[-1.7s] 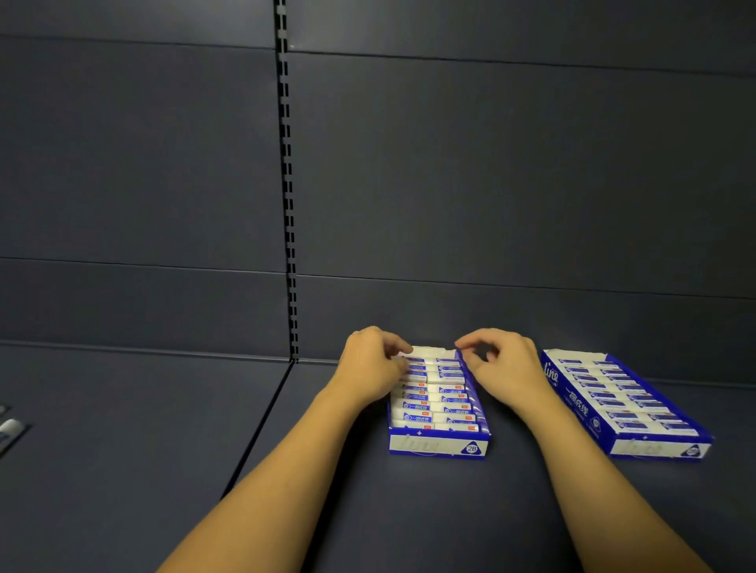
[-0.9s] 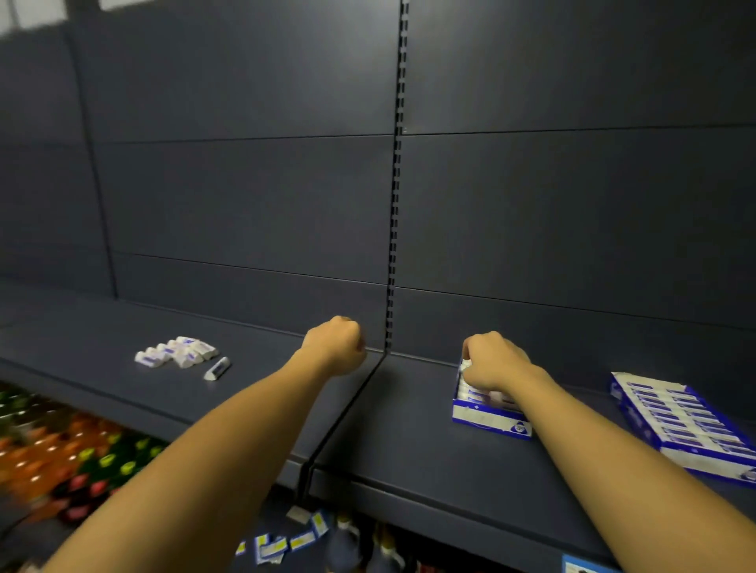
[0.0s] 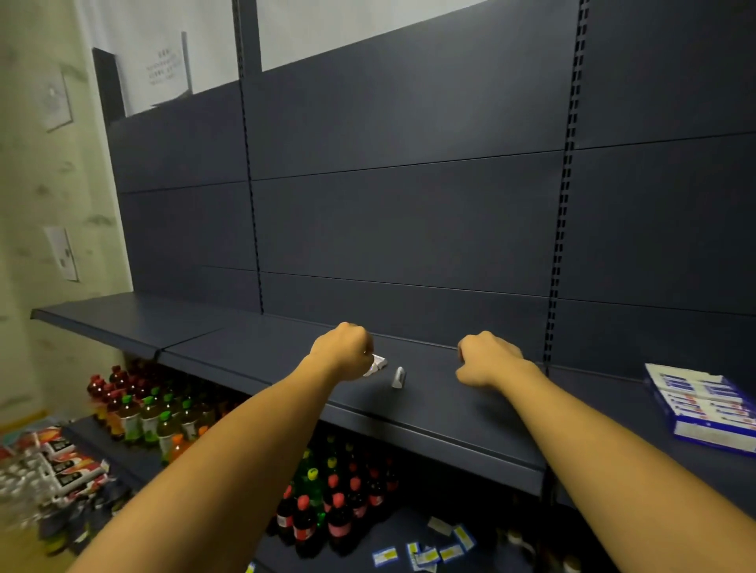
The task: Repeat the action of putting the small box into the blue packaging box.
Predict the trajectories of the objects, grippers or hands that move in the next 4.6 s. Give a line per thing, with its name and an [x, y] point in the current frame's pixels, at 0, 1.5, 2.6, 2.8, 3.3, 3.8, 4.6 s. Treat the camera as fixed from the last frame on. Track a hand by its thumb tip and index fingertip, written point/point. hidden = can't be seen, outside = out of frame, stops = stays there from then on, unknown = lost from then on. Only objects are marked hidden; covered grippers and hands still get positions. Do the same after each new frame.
small white box with blue label: [356, 350] [356, 350] [355, 328] [361, 321] [399, 333] [466, 352] [584, 373]
small white box with blue label: [398, 378] [398, 378] [394, 354] [403, 338] [440, 353] [535, 380] [680, 414]
left hand: [362, 352]/[366, 352] [349, 349]/[356, 349] [349, 332]/[356, 328] [356, 326]/[363, 321] [395, 335]/[401, 329] [457, 351]/[464, 346] [570, 372]/[573, 365]
right hand: [473, 370]/[469, 366] [404, 353]/[398, 355] [394, 361]/[397, 356] [404, 347]/[404, 341] [439, 357]/[441, 351] [539, 381]/[545, 376] [685, 418]/[687, 408]

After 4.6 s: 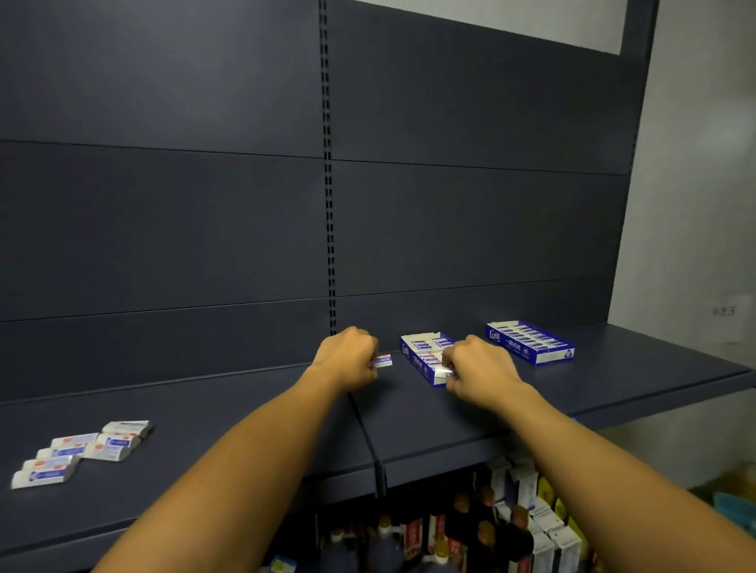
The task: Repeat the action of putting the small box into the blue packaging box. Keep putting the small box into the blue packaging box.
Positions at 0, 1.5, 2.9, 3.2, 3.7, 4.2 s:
small white box with blue label: [382, 360] [432, 346] stops
small white box with blue label: [445, 371] [447, 337] [448, 350] [446, 350] [450, 348] hidden
left hand: [370, 363]/[370, 356] [427, 351]/[423, 342] [421, 350]/[420, 345] [421, 350]/[420, 346] [417, 342]/[413, 337] [358, 338]/[357, 339]
right hand: [450, 373]/[447, 365] [445, 342]/[441, 333] [441, 351]/[437, 343] [441, 351]/[437, 343] [448, 333]/[445, 330] [428, 337]/[422, 330]

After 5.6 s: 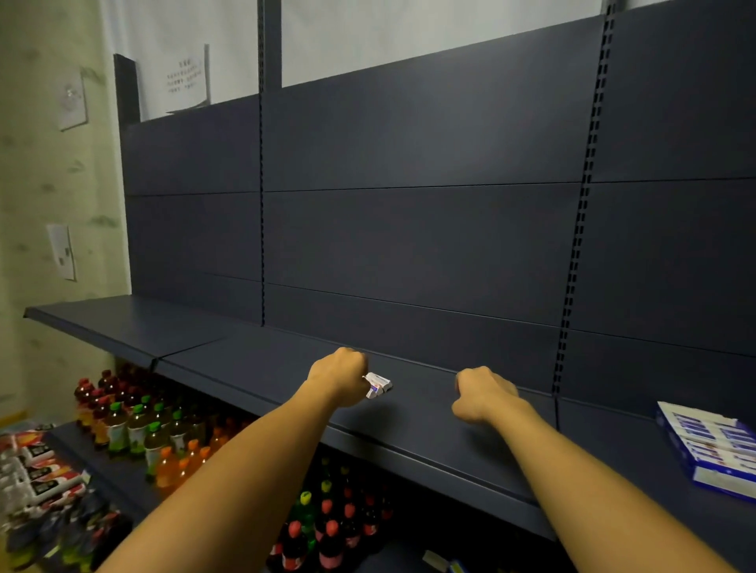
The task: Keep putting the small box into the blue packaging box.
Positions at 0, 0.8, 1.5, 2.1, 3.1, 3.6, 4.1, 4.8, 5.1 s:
small white box with blue label: [348, 376] [348, 376] [348, 376] [340, 369] [329, 360] [349, 348] [386, 360] [492, 394] [546, 407]
small white box with blue label: hidden [376, 380] [376, 380] [376, 380] [370, 379] [389, 363] [434, 381] [569, 430] [631, 450]
left hand: [360, 379]/[359, 372] [348, 355]/[357, 350] [348, 374]/[352, 376] [342, 371]/[344, 370] [329, 363]/[331, 359] [349, 352]/[354, 348] [387, 360]/[395, 357] [485, 391]/[494, 389] [533, 403]/[542, 403]
right hand: [471, 403]/[465, 399] [419, 357]/[415, 354] [395, 380]/[391, 377] [383, 377]/[381, 377] [370, 391]/[379, 380] [393, 368]/[397, 364] [440, 390]/[446, 387] [585, 441]/[590, 439] [652, 462]/[655, 455]

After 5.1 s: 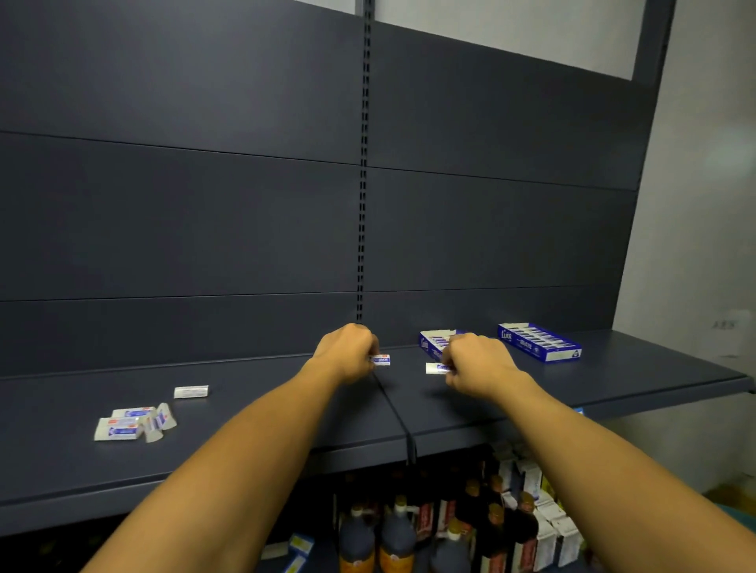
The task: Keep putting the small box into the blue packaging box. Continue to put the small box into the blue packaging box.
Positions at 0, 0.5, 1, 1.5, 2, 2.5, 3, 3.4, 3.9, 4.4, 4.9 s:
small white box with blue label: [380, 359] [414, 344] [433, 330] [446, 338] [450, 345] [449, 349] [451, 350] [451, 351] [451, 352] hidden hidden
small white box with blue label: [438, 369] [468, 358] [474, 332] [467, 338] [465, 343] [464, 348] [465, 348] [465, 350] [467, 350] hidden hidden
left hand: [368, 360]/[372, 357] [404, 343]/[406, 341] [430, 333]/[429, 325] [440, 337]/[440, 333] [446, 348]/[444, 342] [444, 351]/[443, 343] [449, 347]/[443, 345] [447, 348]/[442, 344] [444, 343]/[439, 338] [380, 340]/[377, 343] [315, 348]/[308, 356]
right hand: [451, 371]/[450, 366] [476, 362]/[477, 354] [480, 335]/[478, 329] [472, 340]/[469, 336] [469, 346]/[464, 338] [469, 348]/[464, 340] [470, 350]/[464, 341] [469, 350]/[464, 343] [470, 347]/[463, 337] [443, 340]/[431, 330] [408, 345]/[406, 343]

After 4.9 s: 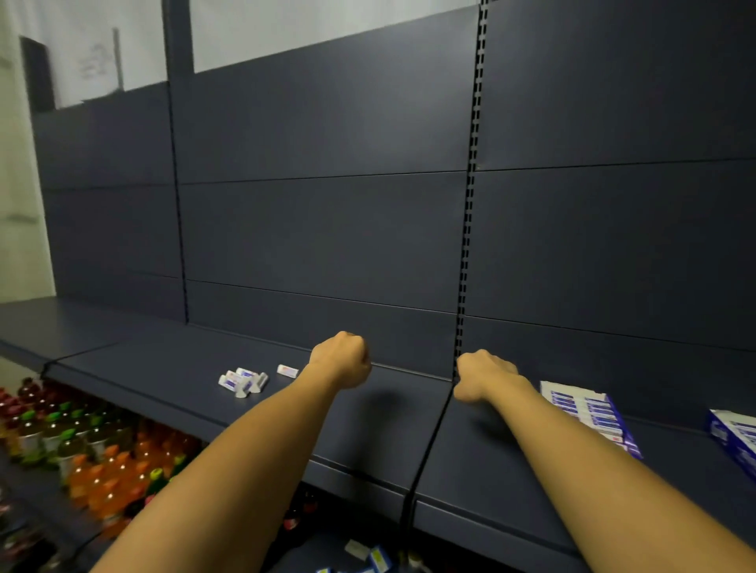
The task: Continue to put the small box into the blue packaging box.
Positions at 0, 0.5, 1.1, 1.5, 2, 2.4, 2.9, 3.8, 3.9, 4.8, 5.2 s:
small white box with blue label: [246, 373] [246, 373] [246, 373] [246, 373] [246, 373] [246, 373] [249, 370] [258, 348] [259, 346] [296, 361] [342, 380]
small white box with blue label: [287, 371] [287, 371] [287, 371] [287, 371] [287, 371] [287, 371] [287, 370] [283, 358] [284, 356] [325, 380] [379, 416]
left hand: [361, 360]/[357, 367] [279, 359]/[277, 366] [237, 351]/[251, 349] [236, 345]/[251, 343] [246, 358]/[251, 359] [244, 371]/[253, 368] [246, 368]/[253, 369] [257, 351]/[262, 347] [257, 348]/[263, 345] [289, 362]/[301, 361] [335, 375]/[352, 371]
right hand: [468, 387]/[469, 384] [374, 386]/[370, 386] [299, 357]/[301, 351] [297, 354]/[301, 348] [300, 357]/[306, 353] [295, 365]/[299, 362] [289, 369]/[293, 367] [285, 362]/[289, 357] [287, 360]/[290, 355] [330, 383]/[335, 379] [385, 419]/[391, 413]

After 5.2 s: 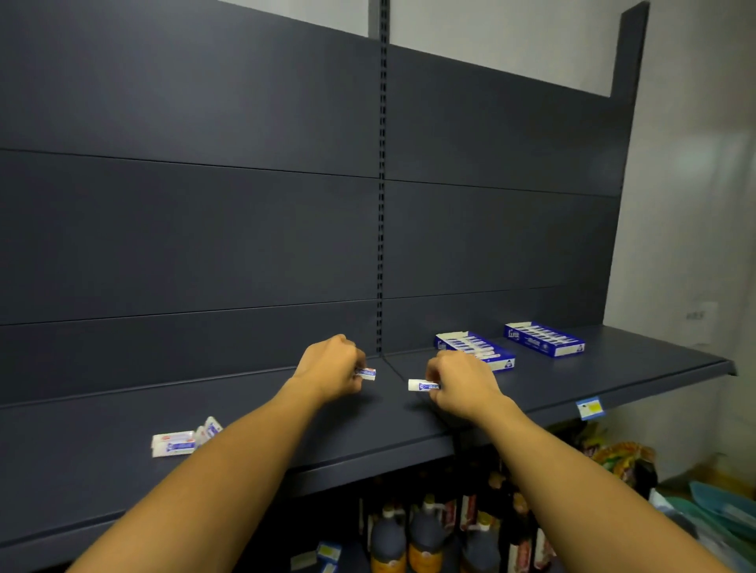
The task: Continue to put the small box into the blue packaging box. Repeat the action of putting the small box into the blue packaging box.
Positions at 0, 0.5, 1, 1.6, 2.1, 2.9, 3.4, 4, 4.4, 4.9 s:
small white box with blue label: [366, 373] [428, 356] [462, 329] [460, 328] [472, 340] [474, 351] stops
small white box with blue label: [423, 385] [490, 373] [503, 336] [490, 326] [492, 335] [491, 344] [489, 344] [489, 351] stops
left hand: [356, 372]/[363, 365] [416, 357]/[416, 351] [461, 332]/[455, 325] [458, 332]/[454, 325] [470, 345]/[465, 338] [473, 350]/[468, 344] [472, 353]/[468, 346] [473, 352]/[468, 347] [471, 354]/[467, 350] [448, 337]/[447, 338]
right hand: [431, 385]/[430, 379] [501, 374]/[497, 367] [509, 337]/[506, 330] [492, 328]/[488, 321] [493, 340]/[488, 332] [491, 351]/[490, 343] [489, 347]/[486, 340] [489, 353]/[484, 345] [489, 356]/[487, 349] [486, 331]/[482, 327]

